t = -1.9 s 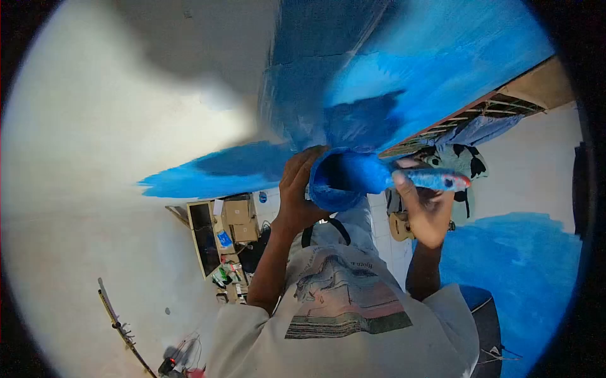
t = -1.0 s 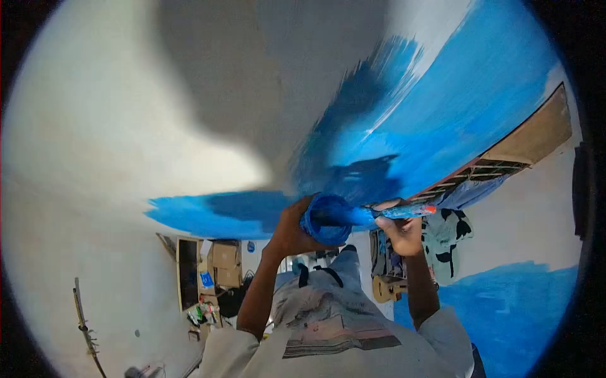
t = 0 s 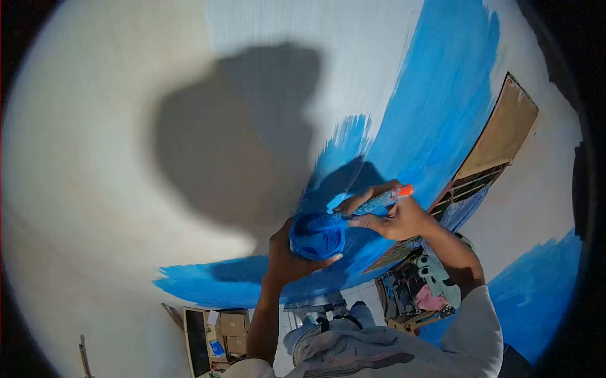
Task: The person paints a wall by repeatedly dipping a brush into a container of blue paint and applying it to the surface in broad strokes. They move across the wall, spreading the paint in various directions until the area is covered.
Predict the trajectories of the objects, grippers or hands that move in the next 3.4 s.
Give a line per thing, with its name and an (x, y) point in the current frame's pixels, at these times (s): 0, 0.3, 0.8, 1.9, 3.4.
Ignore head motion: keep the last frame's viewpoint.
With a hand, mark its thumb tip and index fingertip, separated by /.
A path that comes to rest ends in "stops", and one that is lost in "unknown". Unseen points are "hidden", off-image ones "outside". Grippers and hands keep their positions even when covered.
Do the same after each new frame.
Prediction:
small blue paint container: (316, 236) (315, 223) (317, 230) (314, 258) (269, 307)
paintbrush with orange-tipped handle: (365, 207) (369, 191) (363, 203) (407, 55) (382, 167)
left hand: (338, 257)/(314, 217) (344, 243)/(308, 202) (343, 252)/(310, 214) (337, 274)/(306, 244) (291, 316)/(259, 296)
right hand: (354, 226)/(350, 214) (357, 210)/(354, 197) (356, 217)/(354, 209) (402, 67)/(403, 57) (371, 183)/(372, 149)

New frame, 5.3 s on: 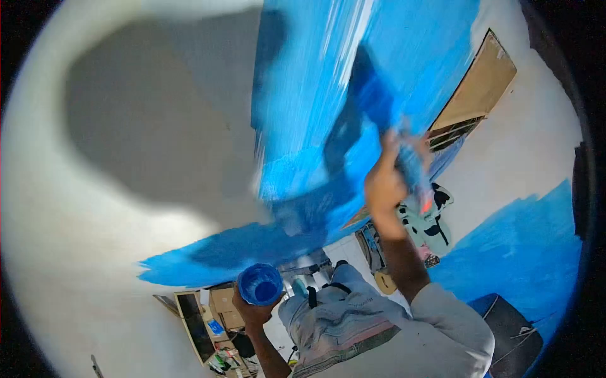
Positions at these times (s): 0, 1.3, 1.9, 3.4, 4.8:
small blue paint container: (259, 284) (260, 280) (274, 281) hidden hidden
paintbrush with orange-tipped handle: (400, 142) hidden (454, 42) (510, 29) hidden
left hand: (280, 296)/(242, 277) (284, 286)/(254, 270) (297, 286)/(267, 271) unknown

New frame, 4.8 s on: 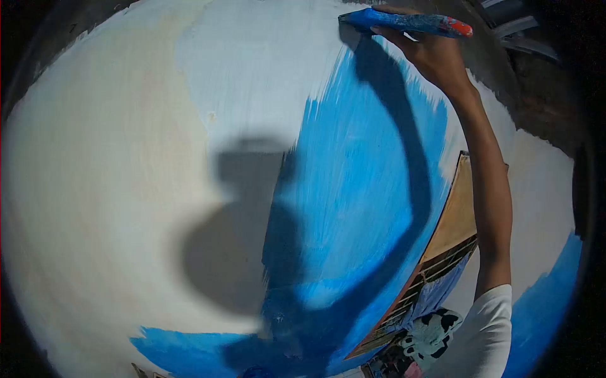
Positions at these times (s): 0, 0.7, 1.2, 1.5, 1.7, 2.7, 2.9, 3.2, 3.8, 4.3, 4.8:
paintbrush with orange-tipped handle: (405, 23) (384, 33) (331, 263) (448, 17) (351, 127) (276, 348) (322, 303) (283, 346) (327, 297) (280, 372) (322, 300)
right hand: (383, 28)/(381, 12) (365, 57)/(361, 41) (327, 263)/(303, 247) (369, 16)/(364, 2) (345, 139)/(328, 119) (281, 352)/(270, 344) (300, 319)/(299, 309) (285, 347)/(277, 341) (310, 307)/(315, 298) (280, 373)/(273, 367) (312, 304)/(322, 293)

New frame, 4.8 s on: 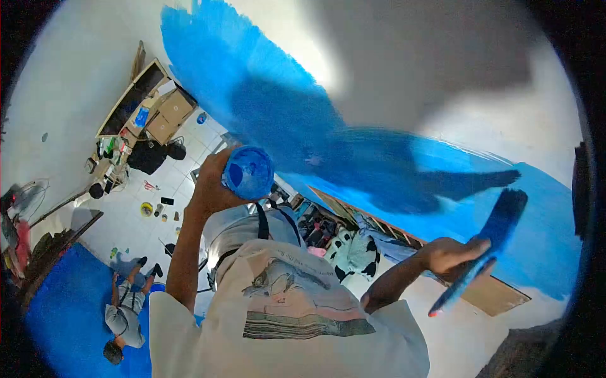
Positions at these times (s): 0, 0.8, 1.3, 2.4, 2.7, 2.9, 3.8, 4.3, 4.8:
small blue paint container: (249, 173) (242, 174) (247, 176) (248, 173) (246, 168) (250, 167) (275, 172) (327, 206) (372, 240)
paintbrush with orange-tipped handle: (481, 253) (329, 179) (399, 197) (347, 176) (315, 172) (379, 181) (324, 201) (351, 230) (381, 258)
left hand: (258, 198)/(241, 149) (251, 198)/(235, 151) (254, 199)/(240, 151) (256, 196)/(242, 149) (256, 195)/(241, 145) (257, 192)/(244, 143) (279, 198)/(278, 154) (322, 230)/(334, 196) (361, 257)/(379, 232)
right hand: (471, 238)/(486, 247) (330, 175)/(335, 163) (393, 187)/(405, 184) (348, 172)/(359, 167) (312, 167)/(318, 154) (371, 173)/(381, 163) (321, 201)/(329, 196) (356, 230)/(354, 223) (386, 254)/(385, 251)

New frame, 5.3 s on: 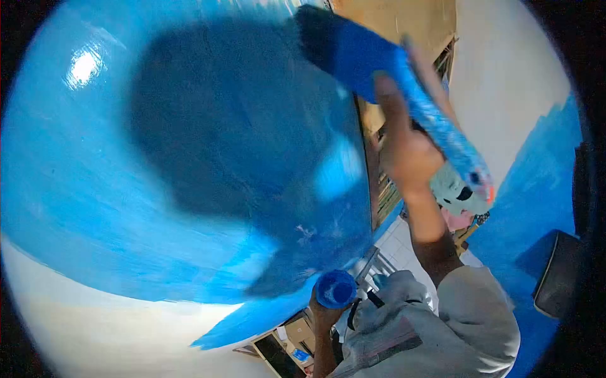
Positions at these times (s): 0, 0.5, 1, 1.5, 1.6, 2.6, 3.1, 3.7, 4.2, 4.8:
small blue paint container: (336, 290) (342, 281) (355, 273) (359, 273) (359, 274) (352, 287) (331, 299) (316, 317) hidden hidden
paintbrush with orange-tipped handle: (402, 90) (388, 157) (425, 132) (410, 119) (437, 116) (418, 220) (407, 202) (353, 229) (339, 241) (306, 258)
left hand: (356, 297)/(331, 279) (362, 287)/(335, 273) (370, 279)/(344, 265) (377, 280)/(352, 265) (377, 281)/(352, 266) (371, 290)/(342, 280) (355, 296)/(327, 289) (329, 315)/(305, 314) unknown
right hand: (372, 97)/(393, 64) (369, 168)/(372, 148) (403, 134)/(407, 107) (393, 112)/(388, 89) (410, 104)/(407, 76) (407, 222)/(405, 212) (399, 204)/(398, 192) (348, 238)/(341, 221) (334, 253)/(326, 237) (311, 262)/(302, 258)

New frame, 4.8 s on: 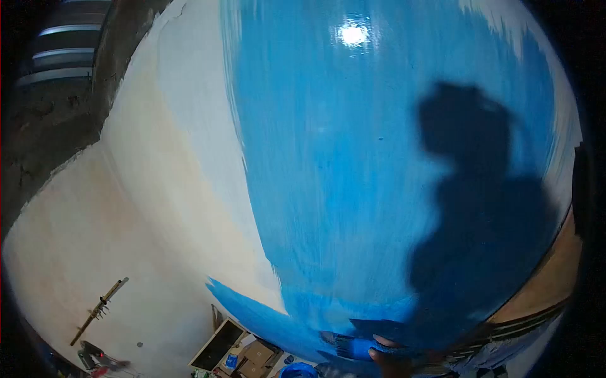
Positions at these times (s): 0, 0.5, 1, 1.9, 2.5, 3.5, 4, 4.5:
small blue paint container: hidden hidden hidden (338, 343) (406, 360) (393, 349) (389, 346) (382, 358)
paintbrush with orange-tipped handle: (374, 351) (349, 350) (402, 323) (441, 364) (430, 367) (459, 358) (482, 363) (384, 377)
right hand: (372, 356)/(372, 348) (345, 364)/(343, 351) (382, 321)/(400, 295) (446, 352)/(435, 349) outside/(429, 344) (486, 355)/(478, 344) (472, 369)/(482, 348) outside/(386, 341)

